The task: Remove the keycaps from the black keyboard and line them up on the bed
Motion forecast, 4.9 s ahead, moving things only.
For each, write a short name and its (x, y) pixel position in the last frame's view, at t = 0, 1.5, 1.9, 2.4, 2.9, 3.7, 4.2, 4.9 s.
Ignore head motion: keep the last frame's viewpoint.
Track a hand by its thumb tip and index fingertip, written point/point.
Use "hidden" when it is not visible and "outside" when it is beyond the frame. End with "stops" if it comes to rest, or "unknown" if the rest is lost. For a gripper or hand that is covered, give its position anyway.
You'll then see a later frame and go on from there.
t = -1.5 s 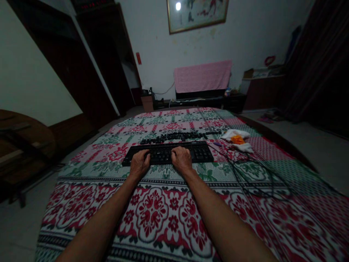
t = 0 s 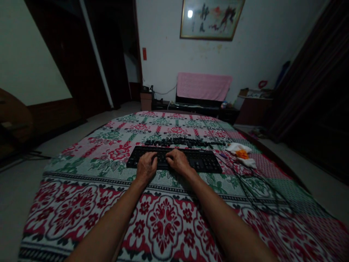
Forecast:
left hand: (156, 158)/(157, 154) (164, 152)/(164, 155) stops

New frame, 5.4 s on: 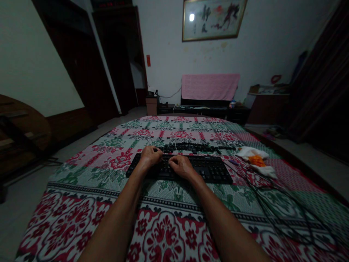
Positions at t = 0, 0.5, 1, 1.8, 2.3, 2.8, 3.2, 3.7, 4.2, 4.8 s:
black keycap: (155, 150) (164, 152) (172, 153) (178, 148) (177, 150) (176, 150) (176, 150) hidden hidden hidden
right hand: (171, 163)/(168, 163) (167, 164)/(165, 160) (173, 158)/(171, 155) (178, 150)/(177, 148) (178, 154)/(176, 152) (177, 153)/(175, 150) (177, 152)/(175, 150) (171, 160)/(170, 161) (174, 160)/(176, 165) (177, 165)/(174, 164)

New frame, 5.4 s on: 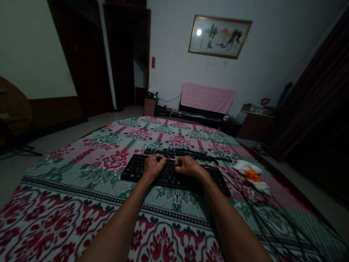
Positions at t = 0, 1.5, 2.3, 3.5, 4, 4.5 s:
left hand: (165, 158)/(165, 159) (168, 158)/(167, 160) (173, 166)/(173, 166) (172, 164)/(172, 165) (176, 160)/(176, 160) (177, 155)/(174, 155)
right hand: (178, 168)/(177, 168) (184, 160)/(181, 159) (183, 168)/(181, 167) (183, 168)/(181, 167) (182, 169)/(179, 164) (180, 169)/(178, 166)

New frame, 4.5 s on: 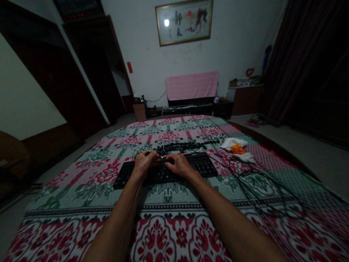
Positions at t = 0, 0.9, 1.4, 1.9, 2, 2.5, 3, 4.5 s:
black keycap: (158, 156) (171, 151) (170, 150) hidden hidden hidden hidden hidden
left hand: (157, 152)/(157, 153) (150, 155)/(151, 155) (150, 155)/(151, 155) (155, 157)/(156, 158) (159, 159)/(160, 159) (163, 167)/(165, 164) (163, 162)/(162, 164) (163, 161)/(163, 163)
right hand: (167, 164)/(165, 162) (172, 154)/(170, 152) (172, 154)/(170, 151) (172, 152)/(171, 152) (173, 152)/(171, 150) (175, 158)/(171, 156) stops

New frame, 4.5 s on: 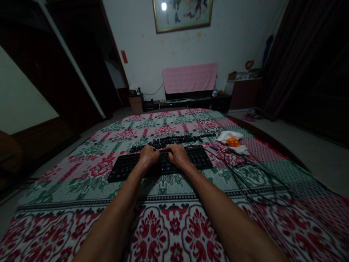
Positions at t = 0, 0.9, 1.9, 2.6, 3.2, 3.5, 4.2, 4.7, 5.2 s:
black keycap: hidden hidden (150, 147) (156, 147) (169, 143) (167, 146) (169, 144) hidden hidden
left hand: (159, 154)/(159, 157) (160, 155)/(159, 156) (153, 142)/(153, 144) (156, 143)/(155, 144) (148, 145)/(149, 147) (148, 146)/(149, 147) (149, 146)/(150, 148) (159, 151)/(159, 153) (158, 154)/(158, 155)
right hand: (170, 153)/(167, 150) (170, 154)/(167, 150) (169, 152)/(165, 149) (167, 153)/(164, 151) (169, 145)/(167, 144) (168, 148)/(167, 147) (169, 146)/(168, 143) (174, 153)/(174, 149) (173, 151)/(173, 149)

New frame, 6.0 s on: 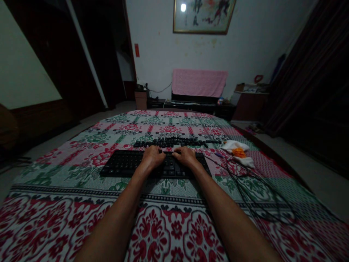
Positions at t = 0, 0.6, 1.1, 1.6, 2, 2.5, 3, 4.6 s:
black keycap: hidden hidden (161, 149) (165, 150) (178, 145) (177, 146) (175, 145) hidden
left hand: (163, 155)/(164, 157) (163, 154)/(164, 158) (159, 148)/(160, 149) (164, 148)/(164, 148) (159, 143)/(159, 143) (159, 143)/(159, 144) (159, 143)/(159, 144) (162, 146)/(162, 148)
right hand: (173, 153)/(174, 152) (168, 156)/(163, 153) (169, 157)/(161, 151) (164, 159)/(163, 158) (177, 147)/(176, 145) (178, 148)/(176, 148) (177, 147)/(176, 147) (167, 158)/(163, 153)

